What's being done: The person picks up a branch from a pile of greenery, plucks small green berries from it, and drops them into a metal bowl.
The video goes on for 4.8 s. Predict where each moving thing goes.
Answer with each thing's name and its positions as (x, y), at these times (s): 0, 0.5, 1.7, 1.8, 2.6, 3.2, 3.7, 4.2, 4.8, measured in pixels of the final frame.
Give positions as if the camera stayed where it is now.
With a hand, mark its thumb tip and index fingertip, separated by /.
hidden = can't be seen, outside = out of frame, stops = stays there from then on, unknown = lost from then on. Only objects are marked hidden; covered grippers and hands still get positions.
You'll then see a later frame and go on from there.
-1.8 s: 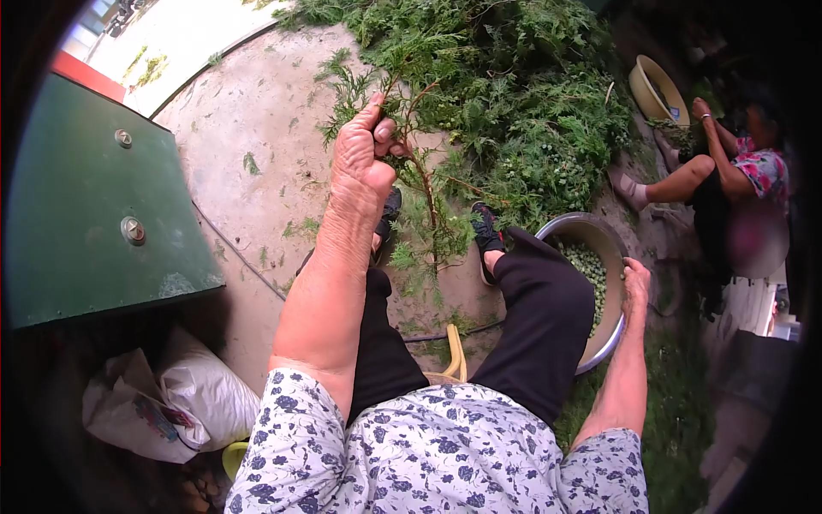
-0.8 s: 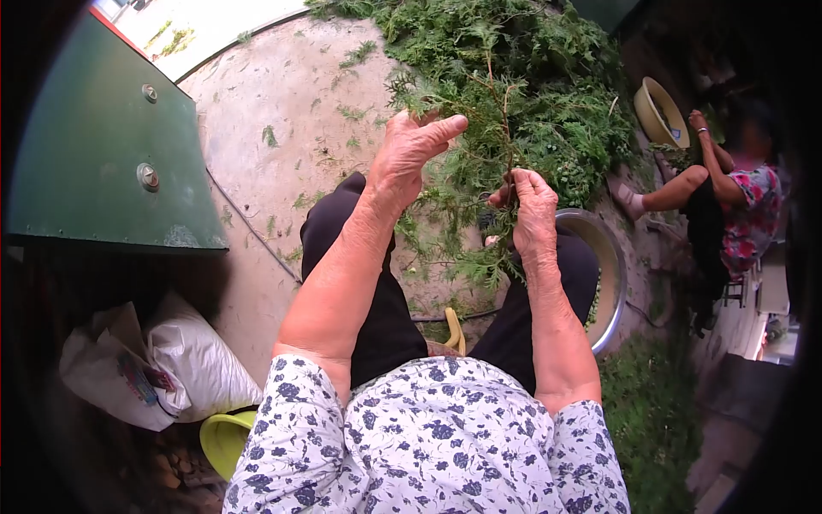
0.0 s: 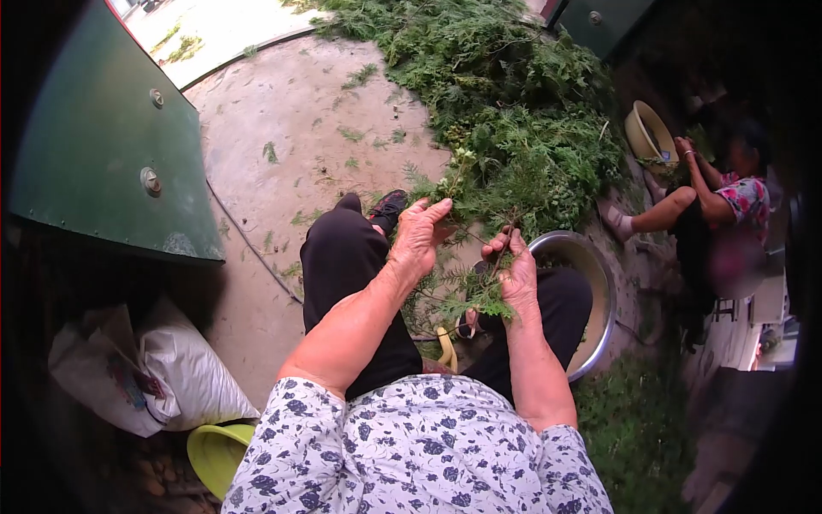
large cypress branch: (491, 218) (483, 243) (498, 250) (497, 249) (482, 260) (493, 248) (488, 244) stops
left hand: (445, 200)/(443, 198) (479, 221)/(474, 220) (492, 232)/(490, 230) (492, 233)/(488, 236) (488, 240)/(488, 236) (482, 222)/(478, 219) (476, 216)/(473, 215) (492, 233)/(492, 231) (485, 220)/(490, 223)
right hand: (519, 227)/(508, 229) (486, 221)/(494, 204) (502, 228)/(502, 228) (524, 217)/(525, 214) (490, 234)/(490, 221) (543, 217)/(539, 215) (505, 229)/(503, 220) (500, 226)/(494, 225) (514, 223)/(505, 221)

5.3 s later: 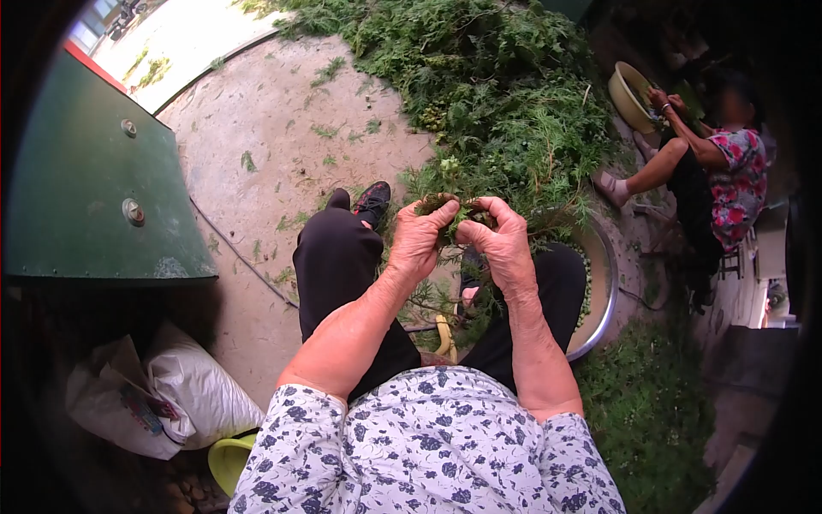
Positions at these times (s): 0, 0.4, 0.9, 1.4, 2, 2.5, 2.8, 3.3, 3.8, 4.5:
large cypress branch: (460, 225) (460, 224) (472, 224) (471, 223) (474, 222) (469, 229) (486, 219) (486, 221) (481, 213) (480, 209)
handful of small green berries: hidden hidden (484, 201) (479, 202) (500, 212) (488, 230) (570, 235) hidden hidden hidden
left hand: (452, 202)/(452, 196) (457, 204)/(455, 202) (466, 204)/(466, 206) (465, 208)/(463, 210) (468, 217)/(465, 219) (473, 221)/(470, 221) (469, 212)/(464, 214) (448, 189)/(455, 192) (432, 173)/(444, 181) (407, 160)/(424, 162)
right hand: (465, 220)/(468, 206) (470, 217)/(468, 215) (507, 194)/(495, 190) (483, 205)/(480, 193) (509, 199)/(502, 192) (489, 202)/(481, 211) (582, 213)/(571, 207) (622, 254)/(623, 246) (587, 226)/(595, 215) (491, 219)/(486, 221)

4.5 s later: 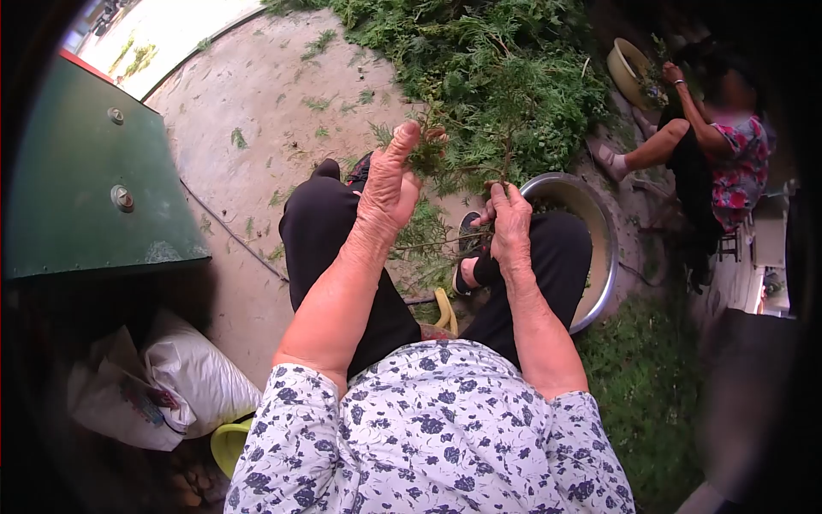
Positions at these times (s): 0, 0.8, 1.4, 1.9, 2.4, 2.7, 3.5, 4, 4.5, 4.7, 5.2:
large cypress branch: (482, 173) (501, 138) (505, 135) (480, 147) (423, 170) (413, 163) (440, 175) (441, 175) (441, 177) (440, 178) (446, 205)
left hand: (404, 121)/(422, 124) (432, 168)/(435, 174) (404, 148)/(400, 146) (403, 147)/(400, 135) (415, 157)/(404, 139) (421, 162)/(412, 143) (447, 184)/(436, 149) (439, 180)/(424, 150) (439, 191)/(429, 156) (437, 196)/(425, 160) (447, 207)/(435, 174)
right hand: (492, 186)/(486, 187) (552, 161)/(536, 158) (549, 159)/(534, 155) (528, 163)/(519, 164) (467, 160)/(467, 144) (440, 169)/(446, 141) (457, 190)/(453, 180) (451, 191)/(457, 186) (450, 201)/(455, 196) (454, 201)/(456, 193) (481, 202)/(477, 188)

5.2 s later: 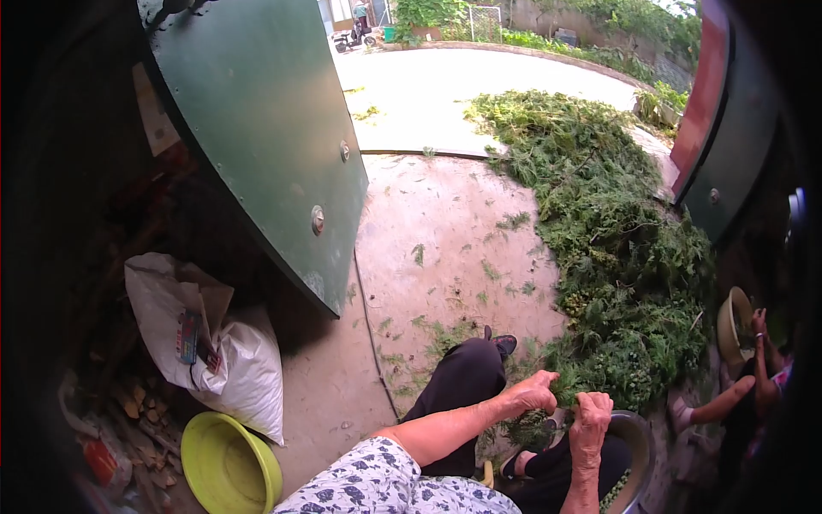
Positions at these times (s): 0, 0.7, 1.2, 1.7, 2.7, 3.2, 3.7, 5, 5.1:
large cypress branch: (555, 401) (549, 374) (554, 372) (564, 364) (610, 344) (638, 353) (607, 342) hidden hidden
left hand: (554, 403)/(557, 379) (546, 342)/(547, 346) (542, 335)/(546, 336) (531, 330)/(535, 327) (493, 309)/(493, 299) (473, 294)/(475, 283) (516, 276)/(518, 270) (532, 260)/(533, 258) (540, 264)/(541, 263)
right hand: (578, 408)/(581, 399) (636, 492)/(645, 487) (575, 414)/(578, 411) (582, 399)/(579, 390) (631, 388)/(631, 377) (644, 391)/(647, 385) (615, 382)/(618, 374) (542, 371)/(546, 366) (534, 378)/(537, 374)

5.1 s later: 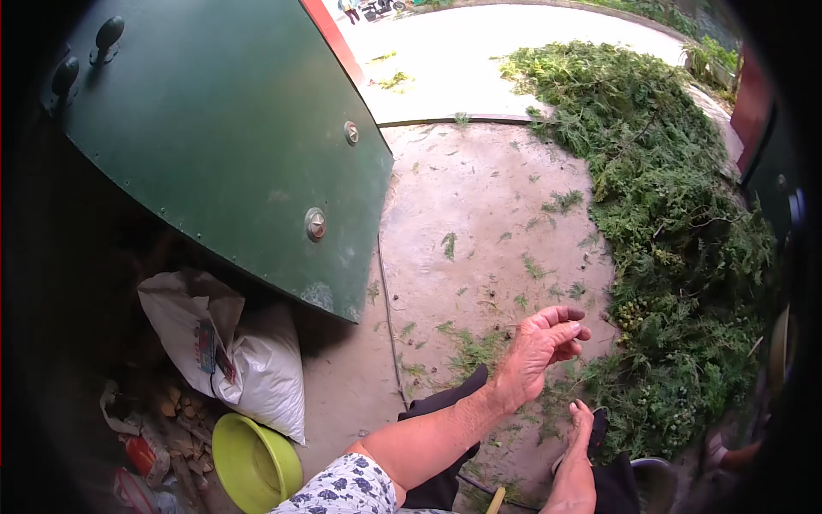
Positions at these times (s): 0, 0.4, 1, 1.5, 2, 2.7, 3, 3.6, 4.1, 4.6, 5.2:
small cypress sprig: (560, 388) (567, 384) (581, 375) (602, 360) (604, 361) (595, 366) (618, 365) (625, 389) (614, 392) (615, 388) (623, 381)
left hand: (575, 323)/(579, 315) (595, 341)/(600, 334) (597, 336)/(601, 330) (566, 307)/(567, 298) (622, 338)/(624, 319) (594, 292)/(601, 294) (583, 290)/(581, 282) (638, 372)/(642, 360) (637, 335)/(642, 335) (644, 369)/(642, 362) (618, 380)/(615, 367)
right hand: (567, 410)/(572, 403) (561, 391)/(565, 386) (570, 386)/(575, 381) (632, 347)/(644, 325) (624, 377)/(634, 354) (639, 386)/(637, 379) (662, 372)/(655, 369) (667, 370)/(666, 360) (629, 376)/(633, 362) (654, 375)/(663, 351) (683, 363)/(675, 374)

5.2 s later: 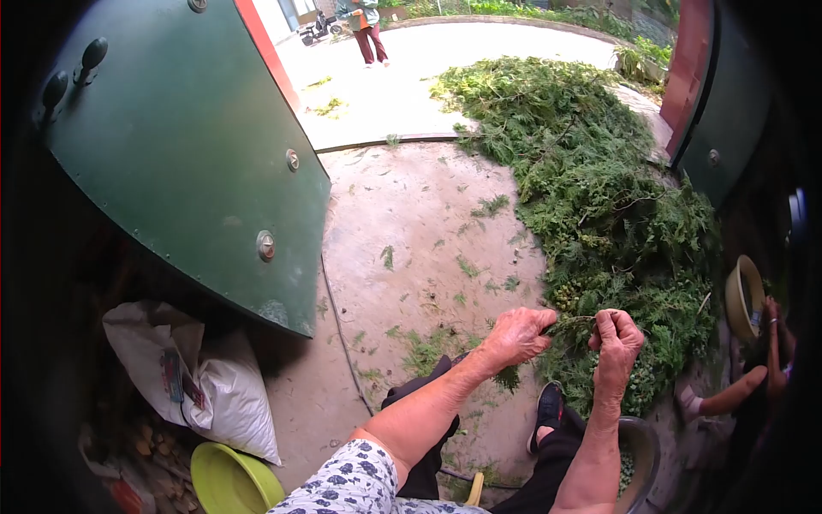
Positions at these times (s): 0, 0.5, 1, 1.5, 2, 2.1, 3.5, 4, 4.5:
small cypress sprig: (552, 334) (546, 327) (519, 379) (441, 448) (438, 446) (477, 446) (506, 426) (502, 433) (500, 432)
left hand: (550, 336)/(544, 326) (529, 331)/(530, 318) (470, 372)/(475, 360) (398, 431)/(396, 415) (381, 435)/(378, 415) (393, 448)/(395, 428) (475, 500)/(484, 492) (474, 498)/(484, 491) unknown
right hand: (604, 310)/(600, 320) (611, 312)/(608, 318) (573, 397)/(573, 398) (508, 485)/(512, 480) (523, 491)/(526, 488) (556, 480)/(553, 480) (558, 458)/(556, 455) stops

